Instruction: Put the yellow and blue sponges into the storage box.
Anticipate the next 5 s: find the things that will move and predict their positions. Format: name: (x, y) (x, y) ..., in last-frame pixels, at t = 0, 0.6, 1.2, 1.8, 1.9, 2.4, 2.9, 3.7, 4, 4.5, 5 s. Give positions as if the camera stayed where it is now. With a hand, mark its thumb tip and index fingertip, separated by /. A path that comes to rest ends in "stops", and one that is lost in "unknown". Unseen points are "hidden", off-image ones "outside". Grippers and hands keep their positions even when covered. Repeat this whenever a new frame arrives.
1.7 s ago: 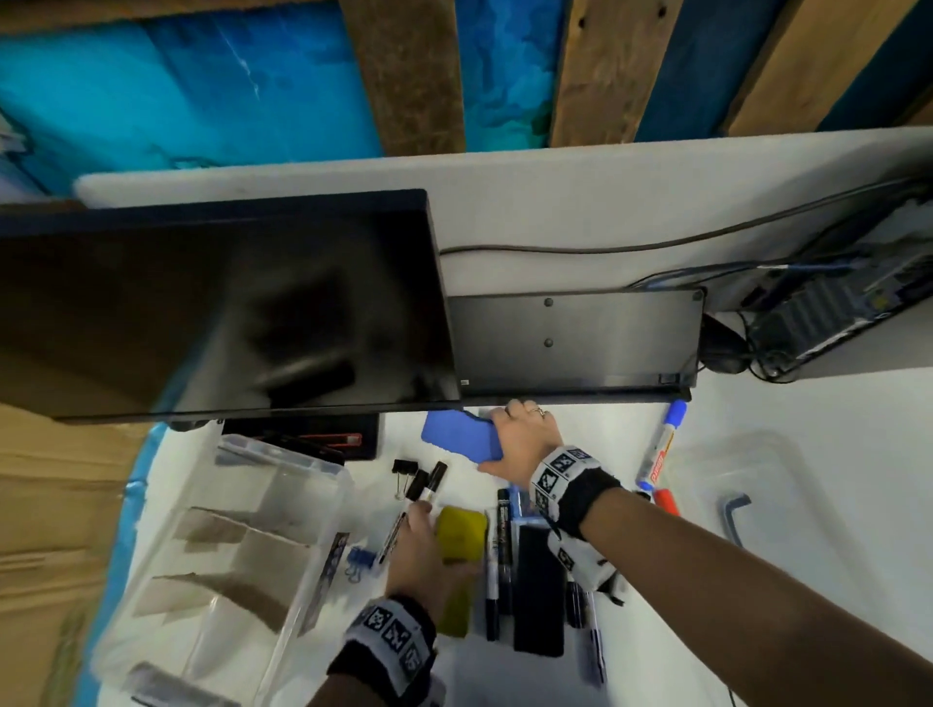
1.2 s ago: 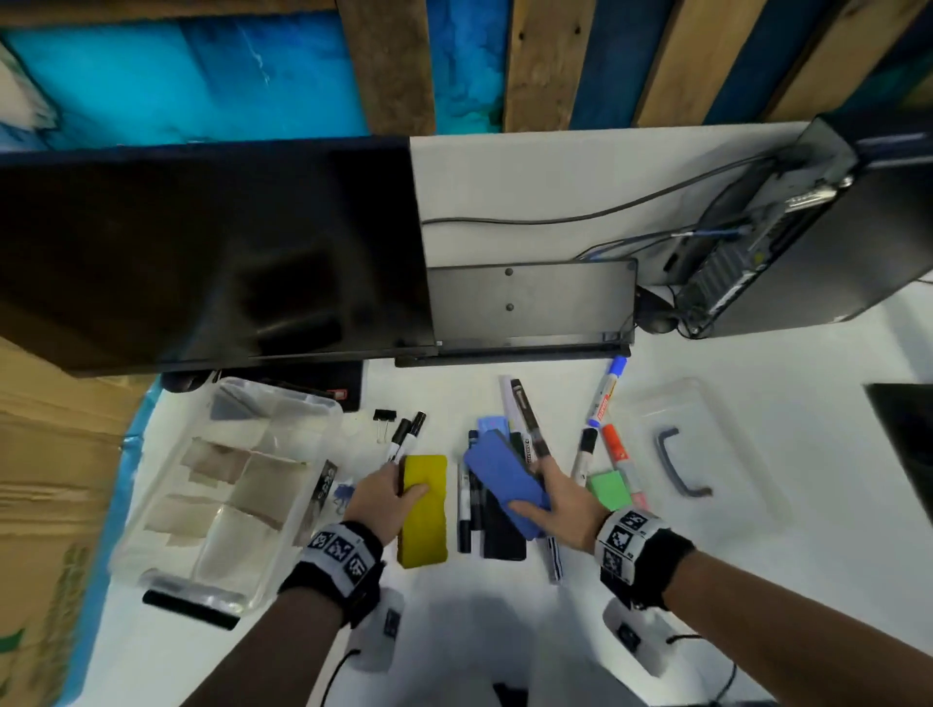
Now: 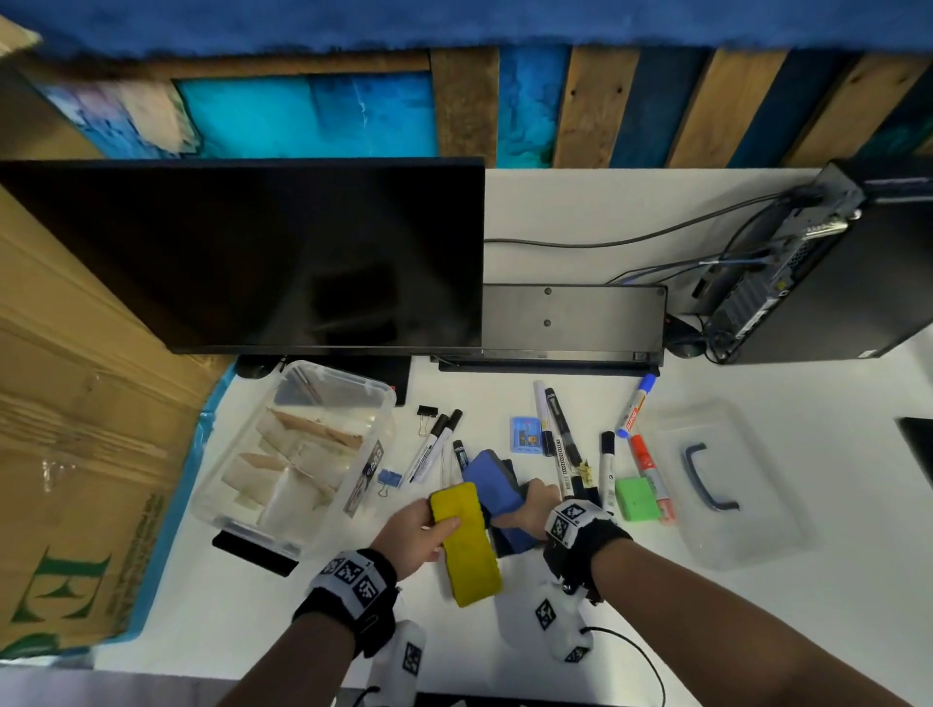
yellow sponge eraser: (465, 544) (491, 561) (328, 423) (254, 420) (254, 421) (254, 417) (258, 421) (313, 376) (316, 409) (326, 422) (337, 419)
blue sponge eraser: (499, 497) (493, 502) (399, 374) (314, 391) (314, 389) (325, 380) (319, 396) hidden hidden hidden hidden
black sponge eraser: (503, 525) hidden hidden (333, 421) (329, 421) hidden hidden hidden hidden hidden hidden
left hand: (460, 518)/(459, 514) (487, 534)/(497, 513) (301, 405)/(284, 392) (223, 409)/(210, 396) (225, 410)/(212, 397) (221, 412)/(210, 399) (226, 414)/(214, 398) (260, 391)/(245, 370) (250, 429)/(266, 436) stops
right hand: (487, 519)/(525, 495) (493, 490)/(507, 493) (399, 389)/(406, 357) (318, 393)/(328, 375) (318, 390)/(326, 372) (332, 373)/(329, 353) (338, 401)/(330, 377) (330, 385)/(313, 345) (331, 411)/(310, 387) (342, 425)/(329, 419) (336, 408)/(329, 409)

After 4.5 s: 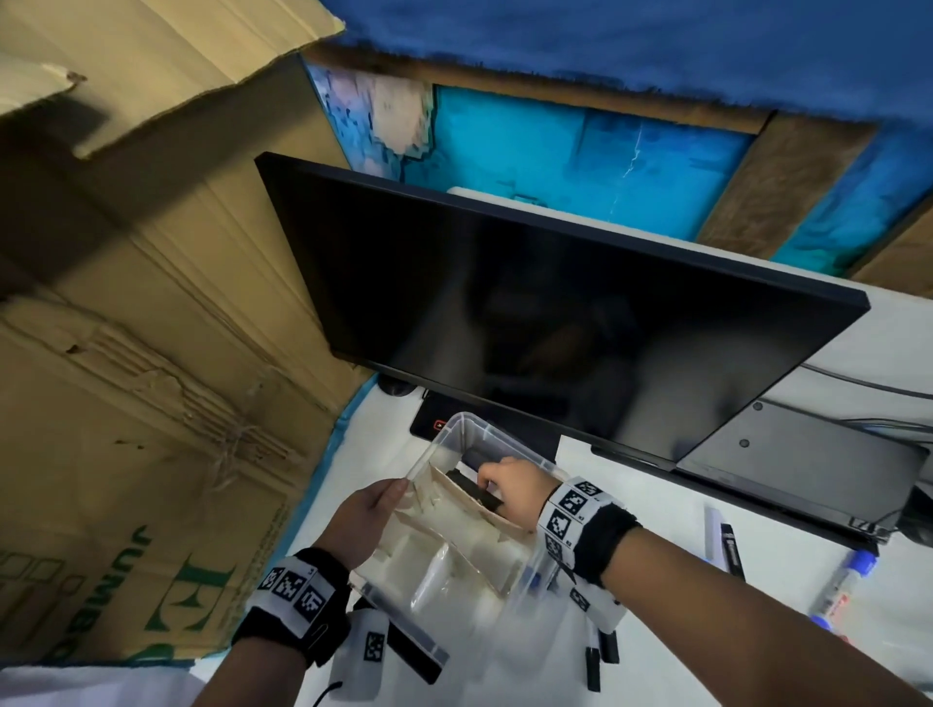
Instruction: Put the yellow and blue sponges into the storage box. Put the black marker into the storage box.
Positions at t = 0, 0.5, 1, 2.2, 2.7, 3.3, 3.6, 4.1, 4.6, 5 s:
yellow sponge eraser: (472, 488) (493, 499) hidden (498, 502) stops
bunch of black and white markers: (590, 564) (590, 564) (590, 564) (592, 532) (588, 543) (594, 557) (580, 561) (435, 535) (435, 532) (433, 524)
pale marker with black cap: (722, 565) (722, 565) (722, 565) (733, 554) (724, 591) (702, 590) (653, 567) (473, 493) (482, 564) hidden
small blue sharpener: (697, 581) (697, 581) (697, 581) (689, 587) (721, 586) (700, 590) (658, 567) (493, 499) (500, 500) (504, 503)
left hand: (402, 480)/(415, 486) (407, 481)/(411, 487) (618, 499)/(604, 464) (616, 570)/(599, 550) (600, 572)/(575, 556) (619, 573)/(605, 573) (611, 563)/(606, 585) (470, 528)/(457, 543) (468, 516)/(463, 535) (449, 478)/(464, 493)
right hand: (494, 504)/(478, 488) (501, 492)/(490, 487) (743, 622)/(749, 566) (682, 596)/(669, 556) (719, 596)/(720, 567) (701, 592)/(707, 588) (650, 579)/(658, 570) (480, 518)/(493, 504) (473, 515)/(482, 515) (476, 533)/(489, 521)

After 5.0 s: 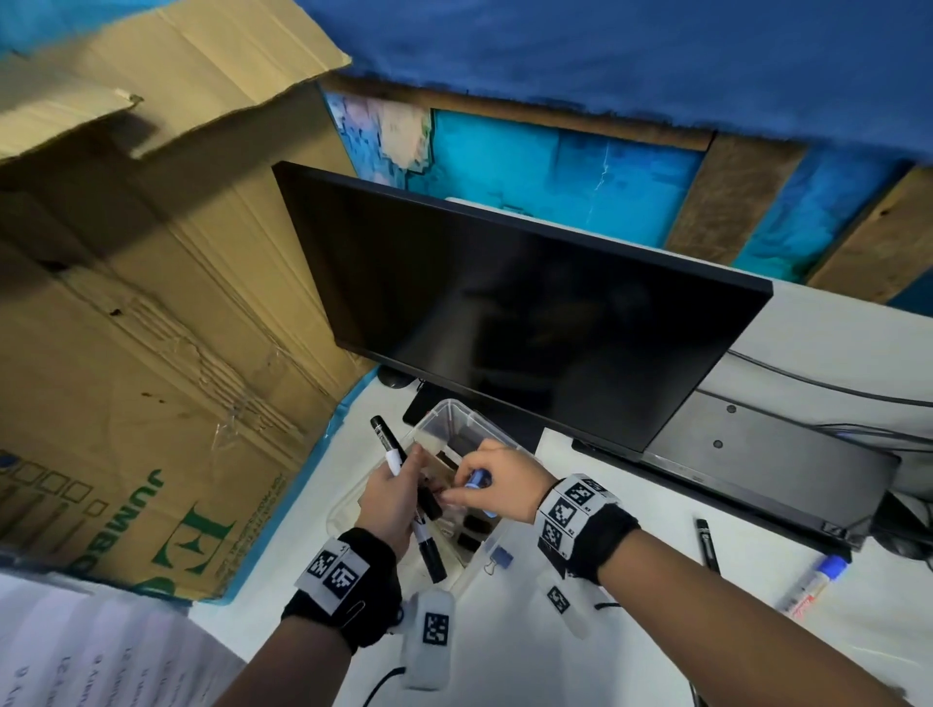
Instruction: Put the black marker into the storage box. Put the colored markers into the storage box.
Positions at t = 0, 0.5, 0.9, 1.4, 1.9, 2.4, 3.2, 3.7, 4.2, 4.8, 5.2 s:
bunch of black and white markers: (410, 493) (431, 482) (435, 492) (435, 492) (435, 492) (435, 492) (435, 492) (435, 492) (435, 492) (435, 492) hidden
small blue sharpener: (475, 478) (489, 484) (489, 488) (421, 567) (410, 580) stops
green sharpener: hidden hidden hidden hidden outside outside (880, 678) hidden hidden hidden (586, 538)
slim white marker: (719, 672) (719, 672) (719, 672) (719, 672) (719, 672) (719, 672) (683, 622) (668, 581) (701, 612) (669, 587) (452, 482)
white and purple marker with black cap: outside outside outside outside outside outside outside outside outside (683, 633) (502, 542)
red marker: (816, 665) (816, 665) (816, 665) (816, 665) (816, 665) (816, 665) (816, 665) (796, 685) (773, 669) (786, 643) (537, 500)
thick white marker with black cap: hidden hidden hidden (750, 652) (750, 652) (750, 652) (750, 652) (750, 652) (752, 691) (762, 642) (515, 500)
left hand: (423, 447)/(436, 463) (414, 428)/(432, 456) (413, 450)/(383, 435) (351, 516)/(342, 496) (356, 477)/(322, 461) (737, 609)/(705, 558) (702, 640)/(670, 586) (661, 601)/(655, 586) (729, 687)/(690, 635) (682, 590)/(674, 591) (486, 487)/(476, 489)
right hand: (443, 496)/(457, 490) (460, 498)/(471, 493) (463, 505)/(475, 479) (409, 589)/(400, 548) (574, 578)/(576, 539) outside/(783, 680) (811, 668)/(809, 640) (787, 674)/(805, 674) (761, 654)/(778, 664) (756, 633)/(790, 651) (509, 506)/(546, 503)

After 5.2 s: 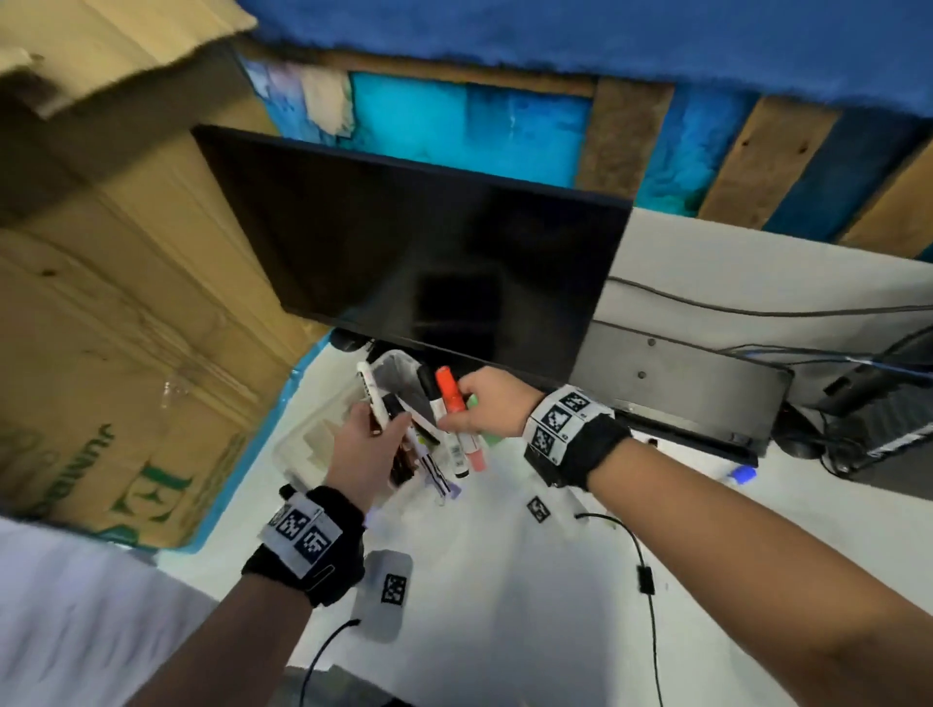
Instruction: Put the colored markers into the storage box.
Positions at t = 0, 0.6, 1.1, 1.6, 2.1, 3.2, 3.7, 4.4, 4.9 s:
green sharpener: (493, 436) hidden hidden (330, 439) (353, 492) (374, 496) stops
slim white marker: (378, 404) (352, 404) (364, 413) hidden hidden hidden hidden hidden hidden
white and purple marker with black cap: (426, 452) (384, 454) hidden hidden hidden hidden hidden hidden hidden
red marker: (461, 418) (391, 412) (398, 439) (383, 425) (367, 410) (367, 410) hidden hidden hidden
thick white marker with black cap: (443, 423) (404, 431) hidden hidden hidden hidden hidden hidden hidden
white marker with blue cap: (738, 477) (738, 477) (738, 477) (738, 477) (738, 477) (738, 477) (738, 477) (738, 477) (716, 487)
left hand: (411, 409)/(405, 414) (365, 413)/(360, 419) (381, 419)/(350, 406) (299, 445)/(270, 438) (295, 449)/(292, 441) (295, 453)/(295, 441) (292, 450)/(295, 440) (351, 365)/(353, 358) (668, 476)/(643, 446)
right hand: (435, 426)/(468, 420) (372, 424)/(383, 401) (380, 427)/(379, 385) (334, 466)/(331, 437) (359, 489)/(365, 479) (324, 427)/(343, 421) (315, 417)/(352, 421) (527, 400)/(521, 398) (713, 488)/(718, 471)

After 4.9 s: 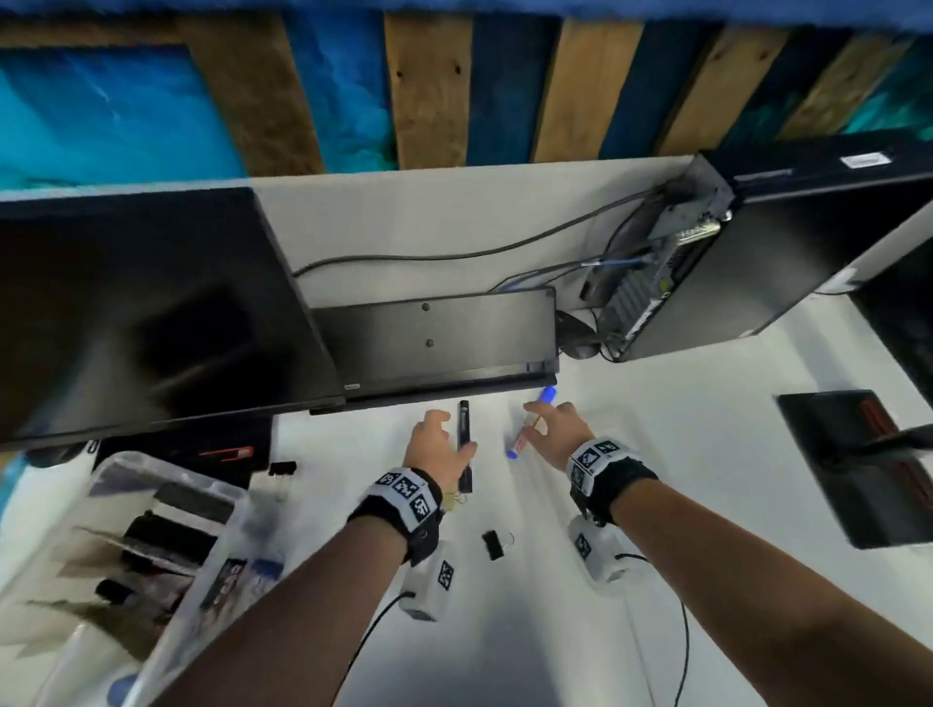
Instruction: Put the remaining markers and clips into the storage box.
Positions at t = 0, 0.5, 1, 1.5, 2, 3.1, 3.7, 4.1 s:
black marker: (464, 443) (467, 439) (226, 530) (97, 597) hidden hidden hidden hidden
white marker with blue cap: (531, 421) (526, 422) (296, 488) (146, 558) (156, 554) stops
blue binder clip: (267, 570) (267, 570) (267, 570) (267, 570) hidden hidden (275, 586) (282, 584)
yellow binder clip: (452, 500) hidden hidden hidden hidden (445, 504) (287, 471) hidden
left hand: (477, 443)/(451, 420) (471, 451)/(463, 432) (243, 526)/(161, 459) (69, 573)/outside (332, 527)/(325, 498) (268, 598)/(281, 587) (263, 597)/(278, 589) (262, 597)/(275, 580)
right hand: (523, 429)/(525, 408) (522, 424)/(522, 413) (292, 510)/(259, 460) (104, 565)/(99, 542) (420, 533)/(431, 492) (446, 510)/(437, 499) (290, 480)/(268, 461) (287, 496)/(272, 480)

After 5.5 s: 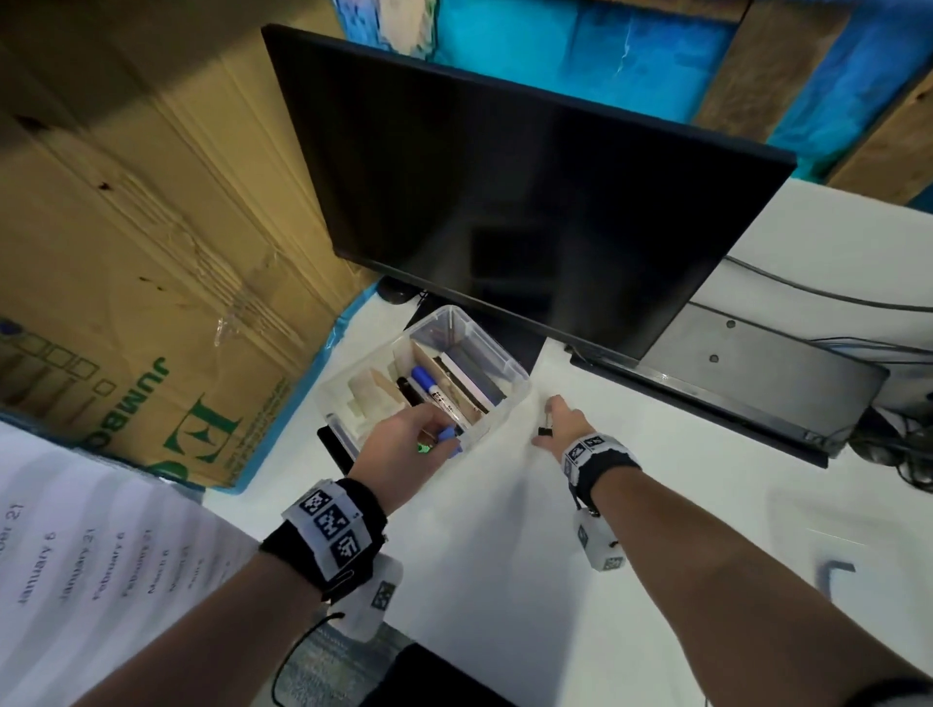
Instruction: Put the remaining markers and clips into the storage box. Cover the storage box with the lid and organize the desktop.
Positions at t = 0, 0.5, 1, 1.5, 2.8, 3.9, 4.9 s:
blue binder clip: (445, 434) (372, 396) hidden hidden hidden hidden hidden
black binder clip: (544, 431) (546, 366) (369, 390) hidden hidden hidden hidden
yellow binder clip: hidden (553, 369) (363, 382) hidden hidden hidden hidden
clear lid with handle: (853, 576) (853, 576) (853, 576) (853, 576) (737, 479) (422, 375) (460, 408)
clear storage box with dividers: (423, 394) (423, 394) (423, 394) (423, 394) (423, 394) (423, 394) (458, 432)
left hand: (455, 438)/(451, 430) (372, 393)/(366, 393) (339, 385)/(344, 386) (495, 348)/(492, 341) (718, 508)/(703, 485) (361, 409)/(298, 395) (397, 427)/(346, 383)
right hand: (535, 437)/(548, 414) (529, 373)/(534, 360) (354, 413)/(349, 381) (527, 390)/(537, 363) (784, 514)/(814, 486) (497, 325)/(493, 300) (539, 398)/(551, 384)

